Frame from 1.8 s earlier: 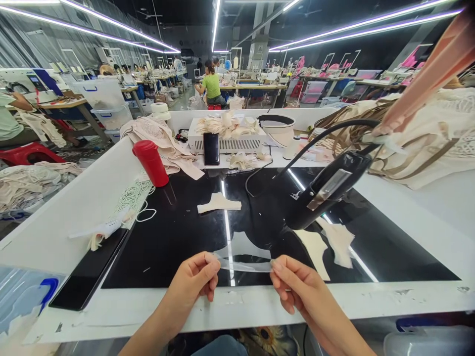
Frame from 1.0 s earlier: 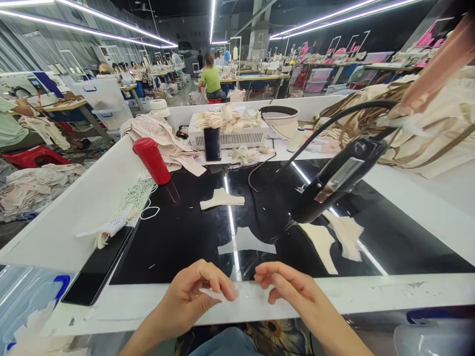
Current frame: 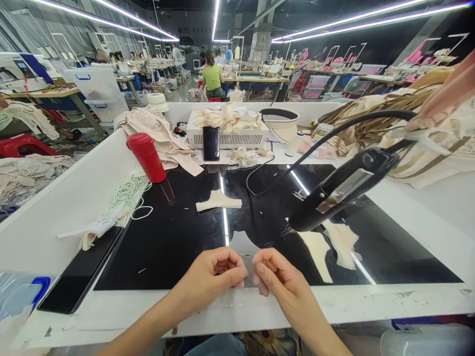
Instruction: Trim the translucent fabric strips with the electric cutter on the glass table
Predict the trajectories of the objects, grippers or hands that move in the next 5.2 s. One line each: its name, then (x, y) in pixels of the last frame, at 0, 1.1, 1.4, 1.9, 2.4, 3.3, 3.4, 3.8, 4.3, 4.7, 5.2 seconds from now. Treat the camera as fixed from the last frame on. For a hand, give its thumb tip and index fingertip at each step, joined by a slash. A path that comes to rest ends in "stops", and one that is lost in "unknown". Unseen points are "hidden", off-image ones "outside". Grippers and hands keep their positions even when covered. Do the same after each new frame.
black electric cutter: (341, 190) (341, 190) (341, 190) (341, 190) (341, 190) (341, 190) (341, 190) (341, 190) (322, 194) (296, 196) (299, 196)
translucent fabric strip: (249, 271) (242, 245) (241, 246) (241, 246) (241, 245) (245, 238) (245, 238) (254, 253) stops
left hand: (248, 271)/(243, 277) (233, 244)/(230, 251) (232, 244)/(230, 251) (231, 244)/(230, 250) (234, 241)/(235, 246) (244, 252)/(249, 245) (245, 252)/(249, 245) (251, 260)/(251, 251) (252, 262)/(250, 257) stops
right hand: (256, 260)/(254, 266) (253, 246)/(245, 241) (252, 245)/(246, 241) (252, 247)/(245, 242) (252, 246)/(246, 242) (254, 245)/(246, 242) (255, 246)/(248, 240) (316, 228)/(357, 202) (289, 211)/(301, 189) (269, 210)/(283, 191) (271, 207)/(286, 191)

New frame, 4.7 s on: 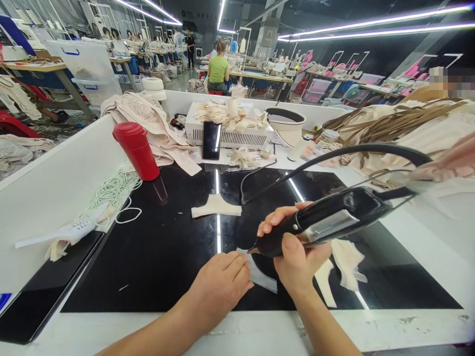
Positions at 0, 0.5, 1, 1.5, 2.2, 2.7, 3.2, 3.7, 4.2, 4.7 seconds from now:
black electric cutter: (321, 222) (324, 220) (323, 218) (317, 216) (335, 221) (389, 262) (430, 306) (417, 300) (414, 298) (423, 291)
translucent fabric strip: (255, 271) (255, 272) (254, 270) (255, 270) (257, 271) (253, 271) (256, 271) (243, 254) stops
left hand: (252, 281)/(249, 270) (251, 280)/(249, 271) (251, 278)/(248, 270) (252, 278)/(247, 268) (257, 286)/(253, 268) (252, 284)/(252, 268) (251, 283)/(255, 274) (271, 289)/(271, 282) (272, 288)/(269, 291) (268, 289)/(267, 293)
right hand: (282, 232)/(298, 209) (284, 227)/(301, 208) (285, 224)/(298, 206) (277, 221)/(292, 209) (290, 228)/(305, 209) (333, 261)/(347, 236) (349, 296)/(363, 262) (344, 291)/(358, 261) (341, 290)/(357, 261) (352, 284)/(364, 255)

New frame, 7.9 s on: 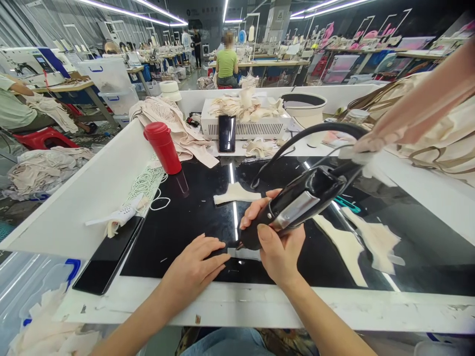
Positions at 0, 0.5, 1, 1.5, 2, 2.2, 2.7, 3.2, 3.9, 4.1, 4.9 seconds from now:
black electric cutter: (292, 206) (282, 206) (287, 214) (284, 216) (336, 209) (339, 210) (321, 207) (363, 228) (336, 208) (324, 207) (326, 223)
translucent fabric strip: (246, 253) (244, 253) (243, 256) (241, 257) (252, 252) (254, 252) (259, 254) (259, 252) (260, 254) (260, 254) (251, 261)
left hand: (220, 264)/(231, 258) (220, 264)/(231, 258) (220, 264)/(231, 259) (221, 262)/(227, 256) (232, 258)/(238, 256) (240, 259)/(253, 244) (245, 276)/(257, 242) (248, 282)/(261, 242) (250, 286)/(259, 242) (251, 288)/(258, 243) (250, 285)/(257, 241)
right hand: (256, 223)/(269, 197) (246, 222)/(260, 197) (250, 231)/(262, 203) (247, 233)/(260, 209) (296, 219)/(306, 195) (295, 220)/(307, 197) (283, 221)/(295, 196) (310, 241)/(320, 211) (293, 222)/(303, 196) (285, 219)/(295, 195) (284, 239)/(294, 209)

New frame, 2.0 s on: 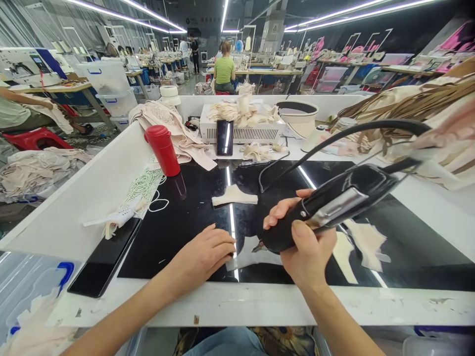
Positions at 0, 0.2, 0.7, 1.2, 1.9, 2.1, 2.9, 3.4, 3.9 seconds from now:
black electric cutter: (327, 208) (330, 209) (314, 207) (351, 225) (327, 207) (317, 206) (318, 221) (309, 224) (360, 214)
translucent fabric strip: (249, 252) (251, 252) (257, 255) (256, 252) (257, 254) (257, 254) (248, 261) (246, 263) (249, 247)
left hand: (230, 258)/(236, 257) (238, 259)/(250, 244) (243, 276)/(254, 243) (246, 282)/(258, 242) (248, 286)/(256, 243) (249, 288)/(256, 243) (247, 285)/(255, 242) (246, 284)/(255, 244) (227, 242)/(227, 247)
right hand: (291, 217)/(300, 196) (290, 218)/(301, 197) (279, 220)/(290, 197) (304, 239)/(313, 210) (288, 221)/(297, 197) (281, 218)/(290, 196) (280, 236)/(289, 208) (277, 244)/(285, 212) (320, 224)/(326, 200)

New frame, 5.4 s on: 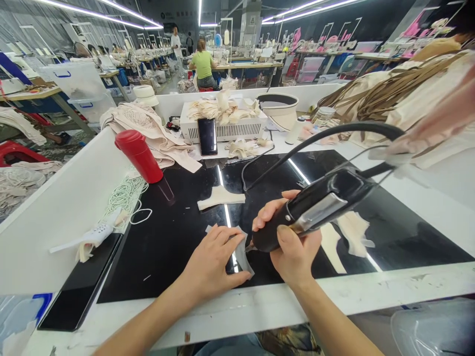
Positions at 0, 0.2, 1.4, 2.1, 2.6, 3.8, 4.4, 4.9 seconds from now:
black electric cutter: (312, 208) (309, 213) (342, 218) (319, 221) (322, 222) (324, 222) (314, 235) (313, 247)
left hand: (247, 276)/(249, 238) (247, 276)/(250, 237) (237, 256)/(242, 256) (241, 265)/(251, 268) (235, 266)/(248, 257) (236, 274)/(253, 258) (238, 285)/(252, 259) (240, 293)/(254, 261)
right hand: (274, 222)/(284, 198) (273, 226)/(282, 202) (301, 225)/(312, 203) (278, 236)/(289, 206) (281, 236)/(292, 207) (283, 233)/(292, 207) (273, 247)/(282, 216) (273, 258)/(280, 220)

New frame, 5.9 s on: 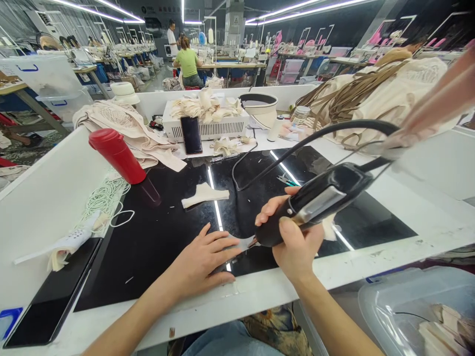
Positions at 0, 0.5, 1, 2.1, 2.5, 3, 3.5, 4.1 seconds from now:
black electric cutter: (313, 204) (330, 204) (328, 203) (324, 167) stops
translucent fabric strip: (240, 244) (242, 244) (229, 247) (220, 247) (216, 235) (204, 192) (204, 194) (210, 195)
left hand: (233, 279)/(245, 252) (233, 278)/(245, 252) (219, 242)/(225, 228) (214, 240)/(216, 246) (211, 234)/(208, 230) (197, 194)/(196, 191) (199, 197)/(199, 200) (201, 195)/(202, 198)
right hand: (277, 214)/(288, 194) (288, 213)/(301, 193) (284, 213)/(297, 190) (228, 242)/(223, 231) (225, 229)/(227, 239) (214, 194)/(210, 197) (212, 190)/(210, 196) (248, 238)/(241, 239)

